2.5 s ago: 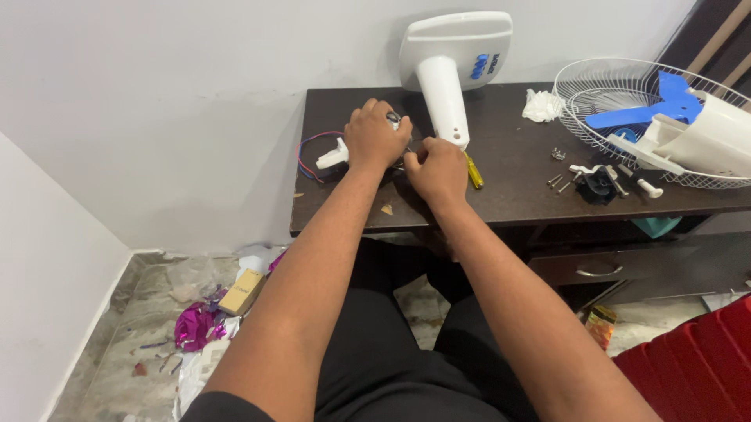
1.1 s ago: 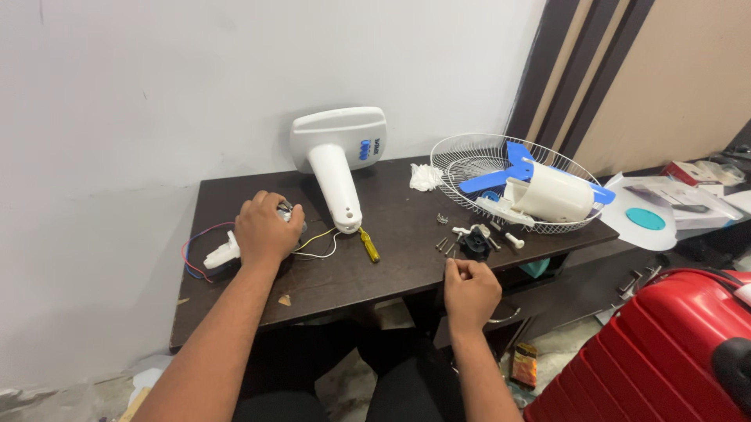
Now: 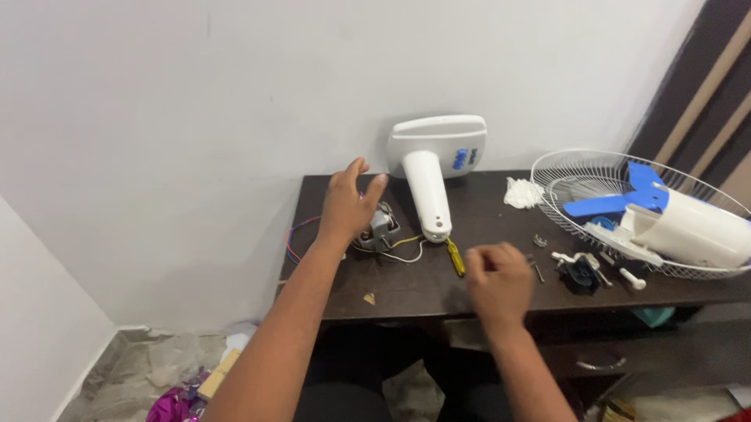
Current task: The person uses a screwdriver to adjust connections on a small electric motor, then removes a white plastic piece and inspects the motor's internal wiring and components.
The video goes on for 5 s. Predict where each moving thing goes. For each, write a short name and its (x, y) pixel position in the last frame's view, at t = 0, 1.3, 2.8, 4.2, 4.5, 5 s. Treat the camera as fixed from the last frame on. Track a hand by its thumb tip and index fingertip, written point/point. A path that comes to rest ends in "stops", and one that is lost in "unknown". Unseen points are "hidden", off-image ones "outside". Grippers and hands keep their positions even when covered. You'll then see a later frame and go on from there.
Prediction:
white plastic pivot bracket: hidden (335, 231) (347, 252) (350, 249) (349, 254) (348, 262)
left hand: (381, 181)/(361, 163) (357, 243)/(334, 217) (357, 241)/(349, 229) (372, 251)/(358, 228) (362, 242)/(354, 222) (358, 241)/(353, 217)
right hand: (474, 251)/(475, 255) (370, 246)/(390, 206) (373, 252)/(386, 213) (368, 250)/(387, 215) (373, 252)/(387, 215) (380, 253)/(385, 226)

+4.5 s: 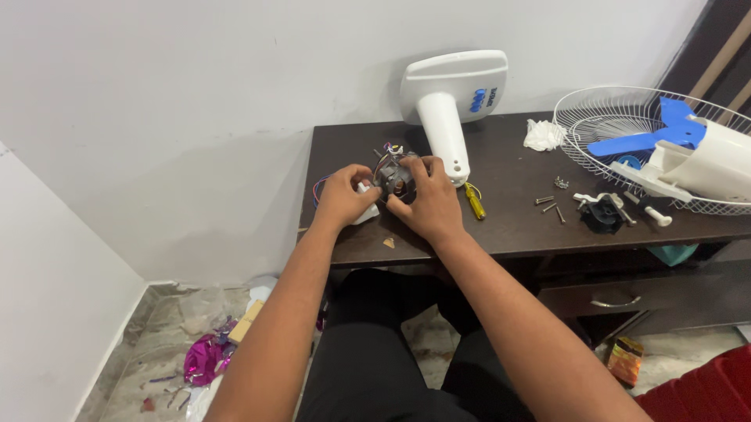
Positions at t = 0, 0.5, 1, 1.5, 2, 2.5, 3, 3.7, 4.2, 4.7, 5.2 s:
grey electric fan motor with wires: (397, 177) (396, 171) (390, 149) (389, 173) (393, 178) (398, 172) (403, 175) (415, 172) (439, 217) (460, 294) (459, 312)
white plastic pivot bracket: (366, 204) (366, 212) (362, 197) (369, 201) (371, 219) (360, 211) (363, 208) (381, 193) (381, 226) (395, 293) (410, 364)
left hand: (379, 192)/(369, 172) (375, 191)/(368, 167) (367, 176)/(368, 149) (364, 183)/(371, 173) (364, 189)/(370, 173) (368, 180)/(373, 165) (353, 168)/(357, 157) (425, 346)/(470, 318) (396, 244)/(362, 197) (462, 325)/(446, 292) (443, 297)/(434, 290)
right hand: (392, 200)/(405, 161) (398, 201)/(404, 171) (393, 178)/(404, 152) (393, 202)/(399, 156) (387, 209)/(409, 164) (393, 203)/(408, 162) (394, 201)/(410, 168) (400, 197)/(439, 177) (439, 239)/(478, 227) (492, 308)/(484, 275) (488, 313)/(482, 280)

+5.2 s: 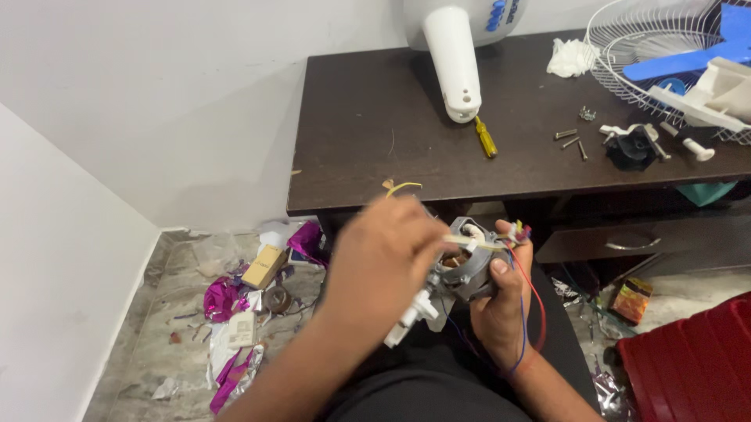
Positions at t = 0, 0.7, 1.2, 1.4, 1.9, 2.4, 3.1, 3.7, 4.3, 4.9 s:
grey electric fan motor with wires: (469, 260) (465, 272) (473, 273) (476, 273) (423, 256) (423, 248) stops
white plastic pivot bracket: (411, 316) (447, 358) (466, 352) (457, 352) (429, 320) (435, 307) stops
left hand: (449, 245)/(438, 237) (416, 252)/(406, 209) (440, 262)/(478, 283) (439, 271)/(492, 275) (402, 265)/(441, 250) (423, 253)/(435, 243) (425, 253)/(423, 234) (427, 258)/(420, 234) (423, 253)/(420, 232) (421, 254)/(420, 233)
right hand: (503, 262)/(498, 224) (512, 262)/(476, 237) (519, 261)/(486, 238) (524, 263)/(502, 228) (458, 246)/(461, 222) (452, 284)/(460, 295) (438, 285)/(432, 288) (432, 291)/(435, 292) (441, 285)/(434, 287) (438, 286)/(427, 284)

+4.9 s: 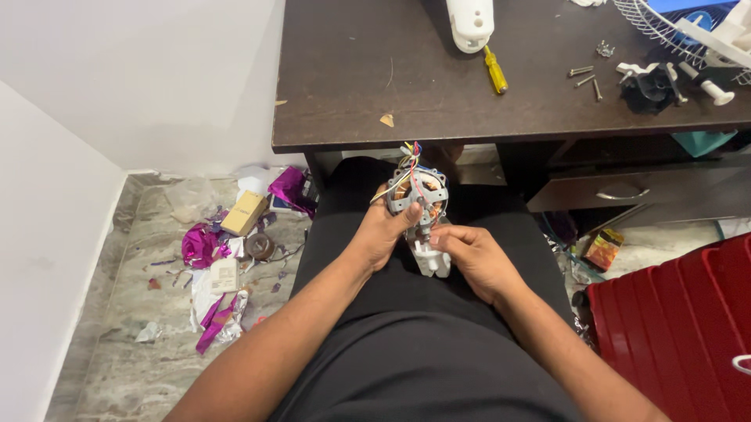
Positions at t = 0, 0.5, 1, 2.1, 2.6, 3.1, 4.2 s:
right hand: (434, 239)/(423, 238) (429, 244)/(428, 248) (425, 250)/(432, 251) (429, 244)/(432, 245) (429, 246)/(428, 246) (423, 250)/(429, 250) (430, 248)/(427, 247)

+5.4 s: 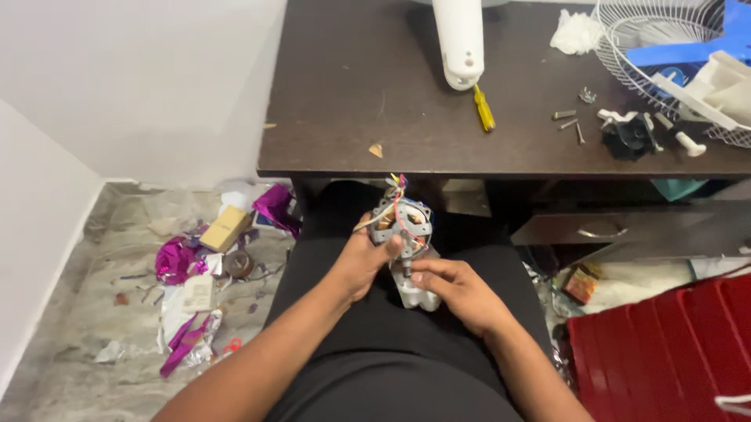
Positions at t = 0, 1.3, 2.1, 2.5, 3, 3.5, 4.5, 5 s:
grey electric fan motor with wires: (401, 229) (413, 223) (418, 230) (417, 231) (415, 232) (416, 233) (412, 238) (411, 240)
white plastic pivot bracket: (418, 290) (512, 261) (514, 279) (515, 263) (544, 275) (555, 185) (556, 70) (559, 70)
left hand: (408, 238)/(414, 213) (403, 231)/(423, 219) (410, 230)/(431, 223) (404, 231)/(425, 222) (403, 231)/(427, 225) (394, 226)/(435, 233) (374, 218)/(436, 241) (372, 220)/(431, 236)
right hand: (418, 278)/(408, 270) (525, 237)/(508, 229) (484, 260)/(514, 263) (482, 265)/(503, 255) (517, 281)/(549, 273) (551, 199)/(580, 178) (536, 74)/(571, 61) (542, 77)/(563, 73)

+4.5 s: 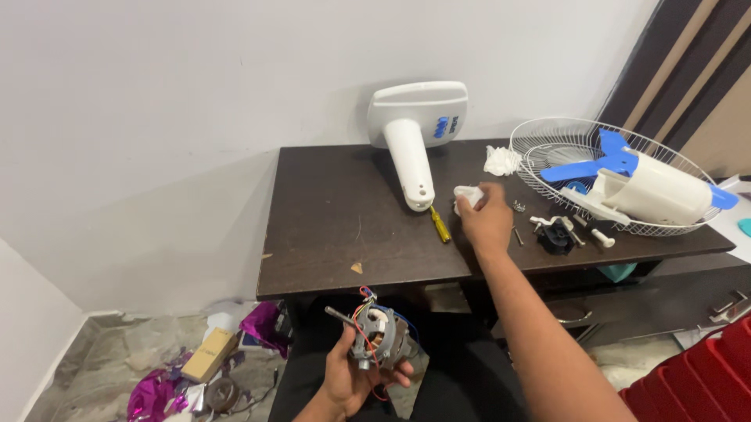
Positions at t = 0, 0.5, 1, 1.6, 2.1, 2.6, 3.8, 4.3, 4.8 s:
white plastic pivot bracket: (469, 197) (471, 197) (488, 192) (495, 188) stops
left hand: (345, 321)/(400, 336) (345, 322)/(397, 332) (343, 324)/(394, 331) (334, 320)/(397, 336) (328, 317)/(391, 338) (329, 316)/(392, 338) (326, 311)/(391, 332) (327, 309)/(389, 328) (331, 311)/(384, 322)
right hand: (459, 197)/(482, 186) (463, 199)/(479, 194) (461, 205)/(507, 181) (452, 208)/(469, 200) (455, 206)/(472, 196) (454, 207)/(480, 188) (454, 202)/(487, 182) (437, 299)/(451, 272) (371, 388)/(398, 305)

